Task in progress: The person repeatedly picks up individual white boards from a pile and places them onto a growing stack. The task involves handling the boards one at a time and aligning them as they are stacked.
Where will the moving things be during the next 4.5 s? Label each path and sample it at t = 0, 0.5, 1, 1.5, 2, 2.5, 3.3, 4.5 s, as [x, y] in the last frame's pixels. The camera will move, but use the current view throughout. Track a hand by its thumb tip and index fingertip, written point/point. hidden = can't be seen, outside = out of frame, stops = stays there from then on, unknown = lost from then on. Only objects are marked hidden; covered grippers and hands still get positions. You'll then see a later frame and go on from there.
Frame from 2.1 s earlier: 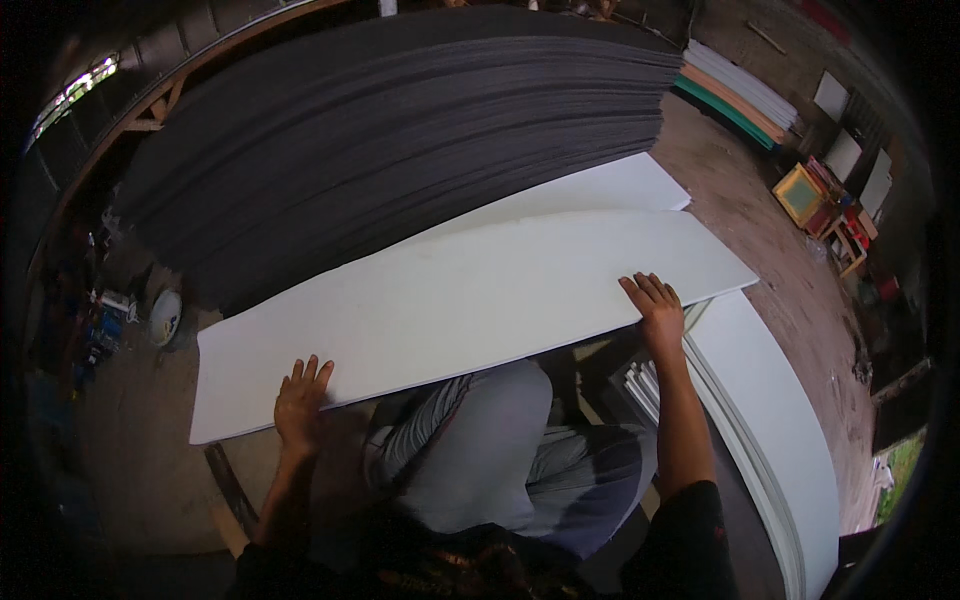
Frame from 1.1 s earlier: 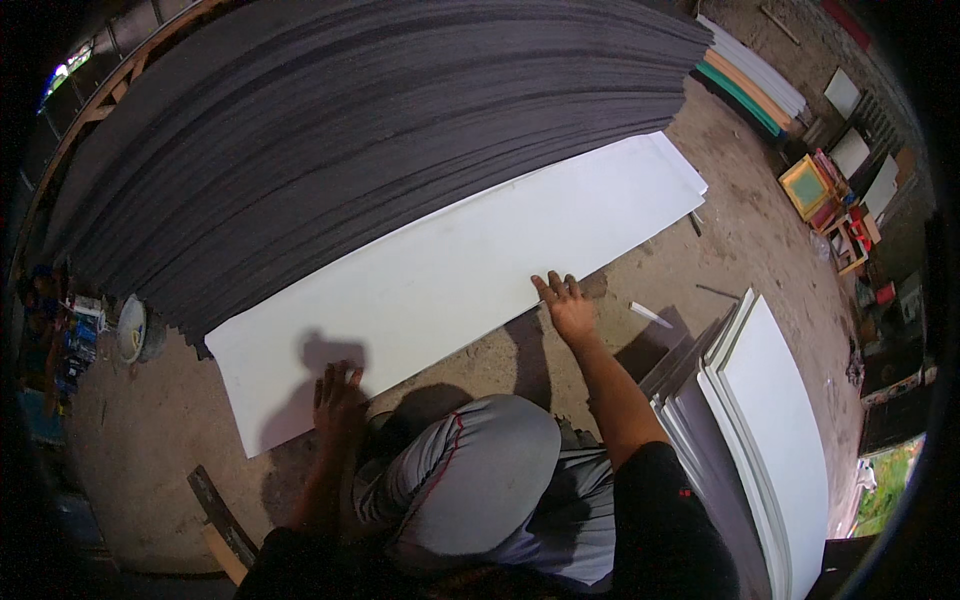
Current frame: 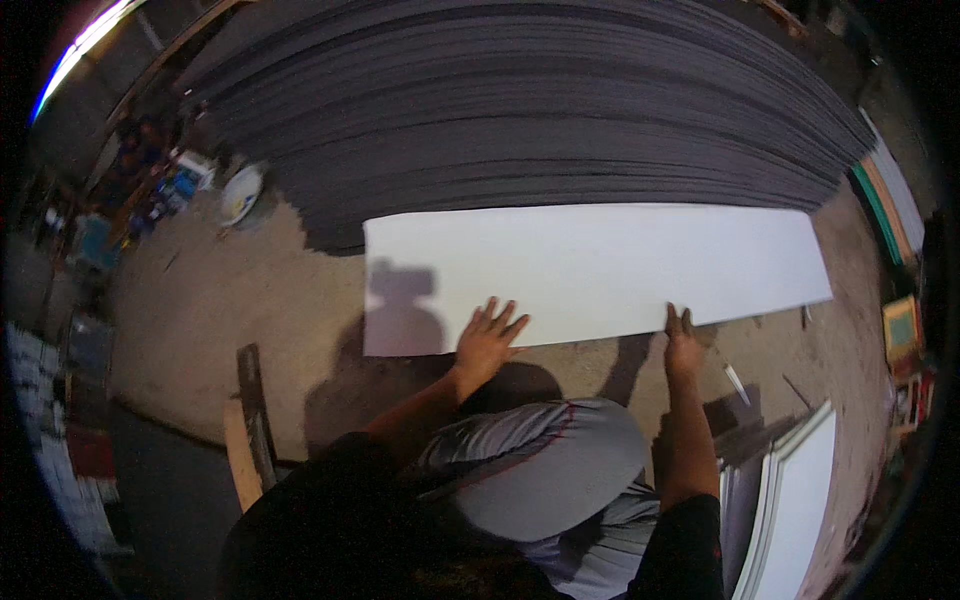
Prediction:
long white foam board: [588, 271] [592, 273] [614, 269] [658, 275] stops
long white foam board: [798, 510] [798, 510] [798, 510] [798, 510] [798, 510] hidden [760, 581] [657, 402]
left hand: [519, 351]/[523, 316] [516, 351]/[519, 314] [493, 345]/[497, 305] [617, 347]/[620, 302] [741, 470]/[765, 442] [745, 501]/[783, 494] [686, 460]/[730, 473] [334, 372]/[360, 344]
right hand: [674, 335]/[668, 303] [675, 334]/[666, 303] [650, 330]/[650, 296] [664, 347]/[691, 311] [756, 515]/[787, 506] [755, 532]/[774, 523] [688, 584]/[726, 576] [770, 446]/[776, 416]

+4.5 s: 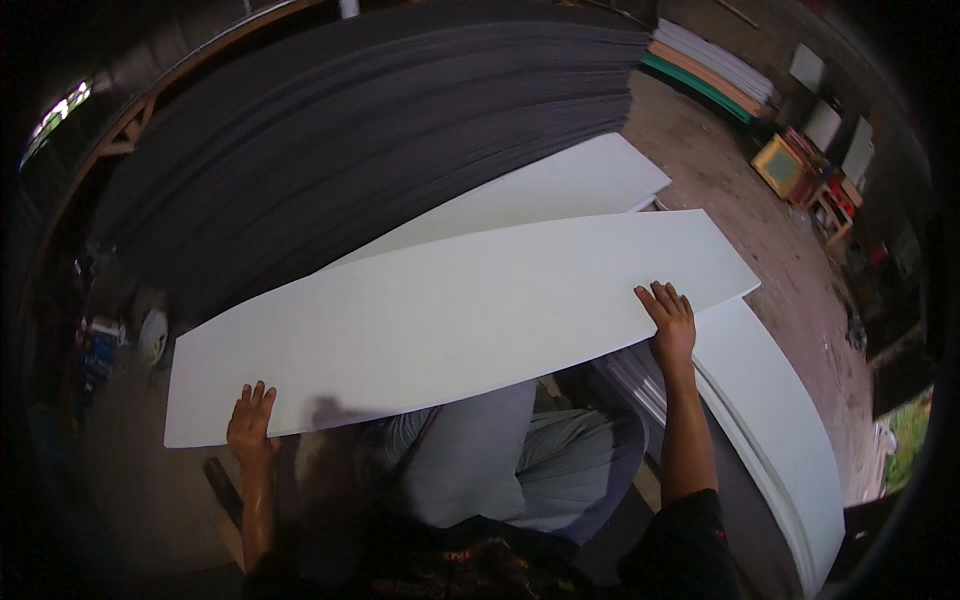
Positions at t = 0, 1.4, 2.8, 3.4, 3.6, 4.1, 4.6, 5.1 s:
long white foam board: [465, 315] [432, 280] [451, 258] [451, 255] [536, 182] stops
long white foam board: [787, 412] [787, 412] [787, 412] [787, 412] [787, 412] [777, 420] [788, 432] [712, 406]
left hand: [266, 427]/[270, 391] [399, 364]/[397, 329] [399, 358]/[391, 328] [410, 343]/[395, 321] [448, 321]/[438, 296] [641, 355]/[652, 325] [684, 377]/[715, 350] [541, 331]/[588, 313]
right hand: [659, 314]/[642, 288] [502, 305]/[486, 283] [502, 288]/[498, 267] [493, 296]/[497, 265] [503, 294]/[512, 258] [700, 386]/[726, 368] [724, 396]/[741, 388] [713, 481]/[735, 451]

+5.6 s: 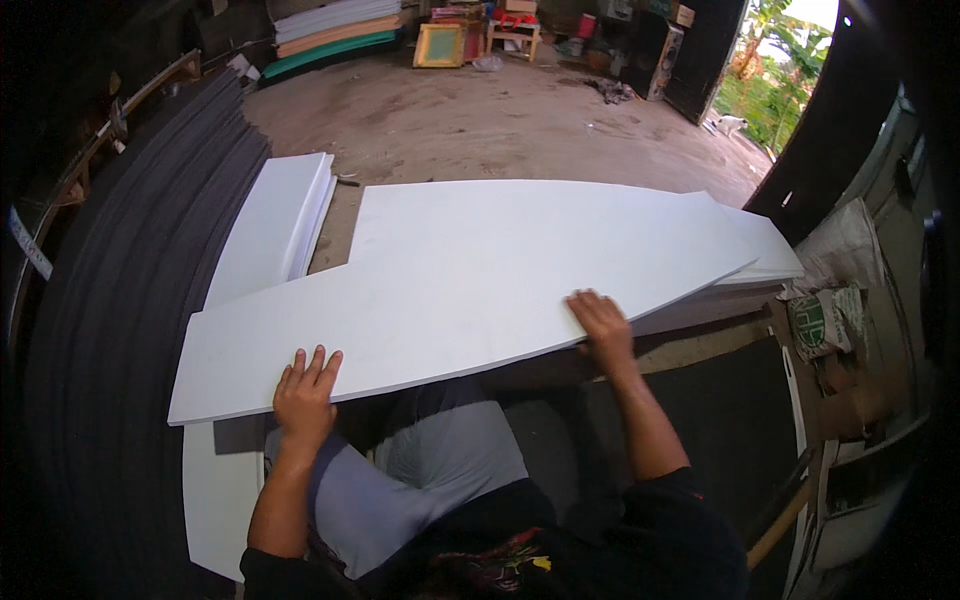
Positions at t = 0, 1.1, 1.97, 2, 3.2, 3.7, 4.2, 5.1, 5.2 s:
long white foam board: [458, 300] [257, 401] [252, 421] [252, 417] [250, 394] [245, 378] [245, 377] [228, 343] [228, 343]
left hand: [319, 393]/[336, 355] [252, 576]/[222, 552] [293, 531]/[263, 518] [292, 528]/[262, 513] [290, 511]/[264, 501] [283, 517]/[258, 504] [287, 519]/[258, 506] [359, 307]/[344, 283] [392, 297]/[377, 271]
right hand: [585, 326]/[569, 299] [387, 258]/[354, 255] [297, 381]/[268, 381] [295, 379]/[266, 380] [287, 336]/[266, 337] [288, 341]/[262, 344] [286, 349]/[262, 347] [462, 263]/[466, 235] [510, 267]/[518, 230]

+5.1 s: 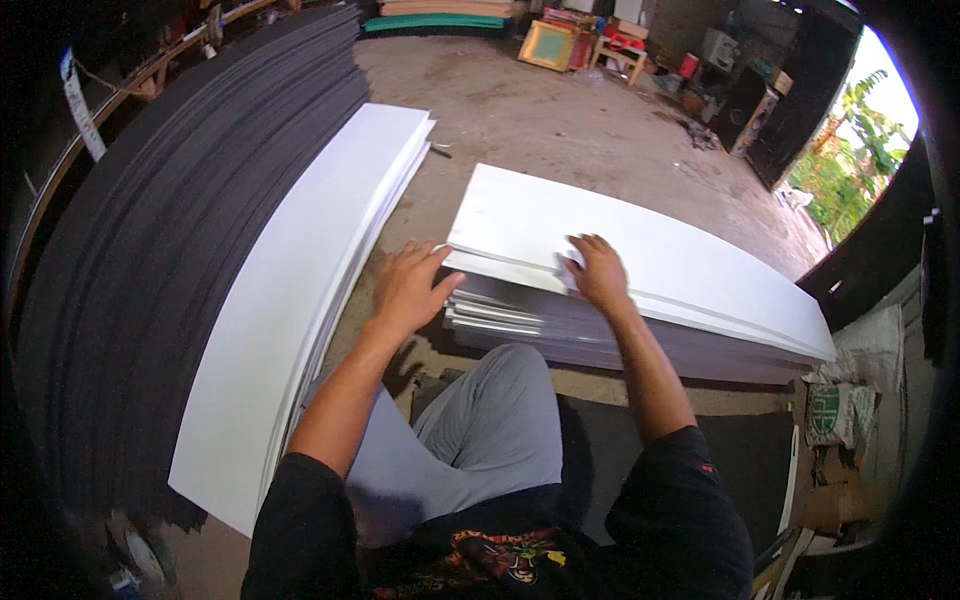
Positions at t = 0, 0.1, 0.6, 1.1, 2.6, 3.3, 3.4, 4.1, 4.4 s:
long white foam board: [660, 262] [660, 262] [666, 261] [608, 291] [281, 378] [253, 354] [254, 353] [264, 323] [264, 322]
left hand: [456, 279]/[442, 250] [491, 277]/[479, 248] [534, 298]/[535, 246] [481, 316]/[499, 293] [269, 507]/[254, 471] [291, 428]/[273, 400] [295, 430]/[276, 403] stops
right hand: [557, 264]/[566, 239] [596, 280]/[611, 248] [610, 280]/[618, 260] [621, 333]/[618, 310] [462, 262]/[432, 252] [343, 304]/[314, 296] stops

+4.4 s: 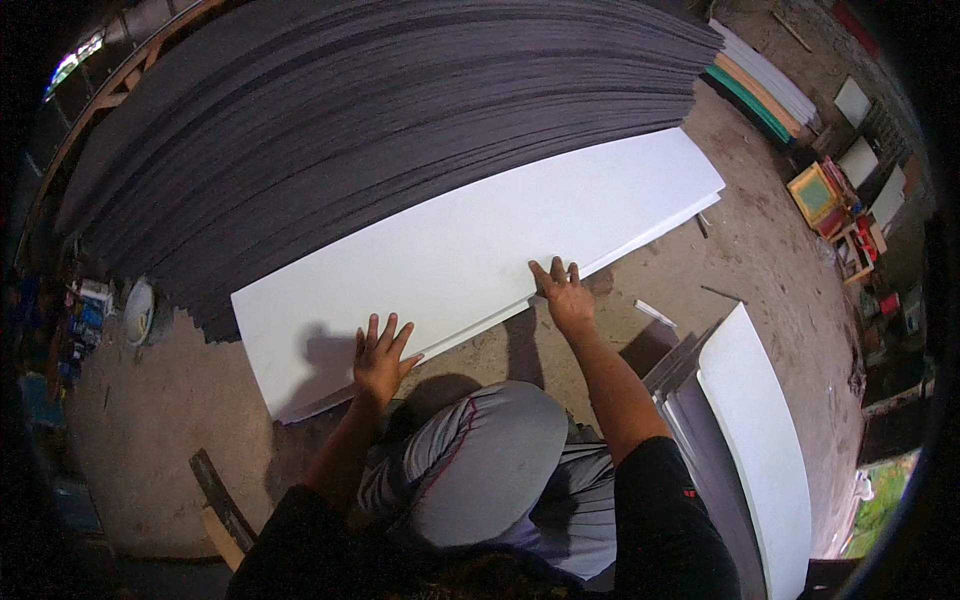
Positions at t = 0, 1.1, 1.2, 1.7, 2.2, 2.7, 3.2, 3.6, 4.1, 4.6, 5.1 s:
curled white foam board: [771, 447] [771, 447] [771, 447] [762, 464] [706, 449] [654, 421] [549, 354] [472, 267] [462, 255] [452, 261] [457, 250]
left hand: [418, 359]/[409, 325] [482, 335]/[465, 300] [529, 338]/[518, 299] [670, 422]/[704, 391] [648, 420]/[668, 417] [467, 375]/[529, 366] [268, 420]/[292, 388] [261, 421]/[263, 381] [334, 378]/[335, 344] [346, 365]/[352, 333] [354, 364]/[359, 328]
right hand: [547, 289]/[532, 261] [544, 305]/[551, 260] [560, 311]/[574, 265] [712, 464]/[734, 437] [702, 502]/[711, 485] [729, 547]/[739, 530] [715, 405]/[712, 383] [642, 270]/[629, 241] [575, 277]/[561, 250] [549, 286]/[544, 256] [548, 282]/[546, 251]

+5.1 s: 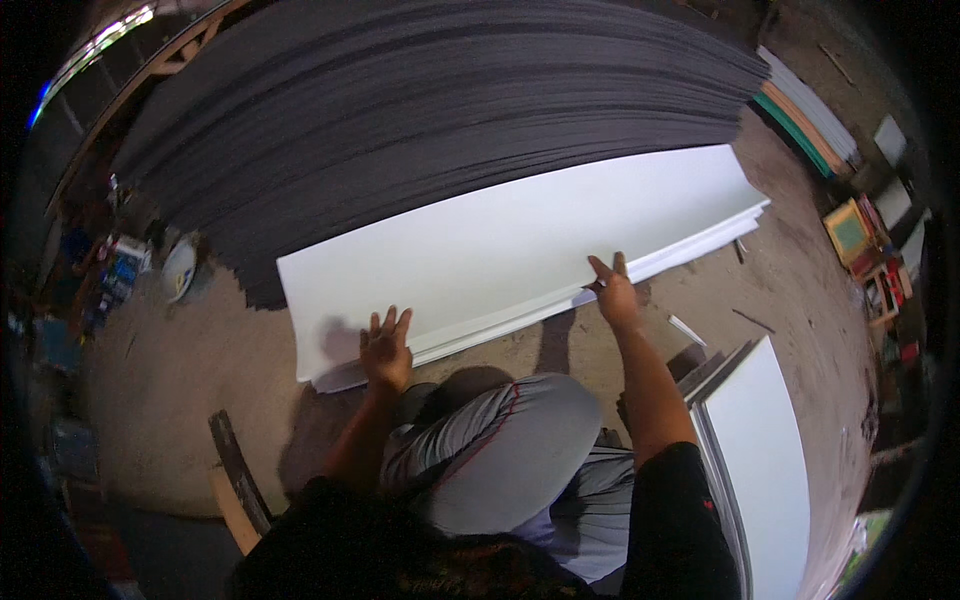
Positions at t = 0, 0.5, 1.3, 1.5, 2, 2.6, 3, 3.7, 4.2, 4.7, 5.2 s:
curled white foam board: [510, 246] [527, 244] [577, 236] [577, 236] [577, 236] [577, 236] [577, 236] [577, 236] hidden hidden hidden
long white foam board: [768, 472] [768, 472] [768, 472] [768, 498] [721, 469] [709, 439] [638, 399] [523, 281] [506, 246] [516, 241] [523, 236]
left hand: [397, 347]/[406, 313] [401, 346]/[398, 314] [675, 413]/[691, 381] [687, 434]/[713, 408] [643, 385]/[676, 384] [675, 397]/[705, 399] [480, 332]/[540, 320] [288, 385]/[291, 349] [385, 354]/[391, 318] [440, 346]/[432, 305] [463, 331]/[448, 294]
right hand: [590, 286]/[591, 256] [582, 290]/[586, 255] [699, 453]/[732, 425] [711, 453]/[739, 433] [687, 498]/[716, 472] [693, 555]/[728, 536] [727, 561]/[743, 543] [737, 300]/[729, 270] [607, 283]/[596, 251] [622, 273]/[613, 240] [607, 272]/[606, 239]

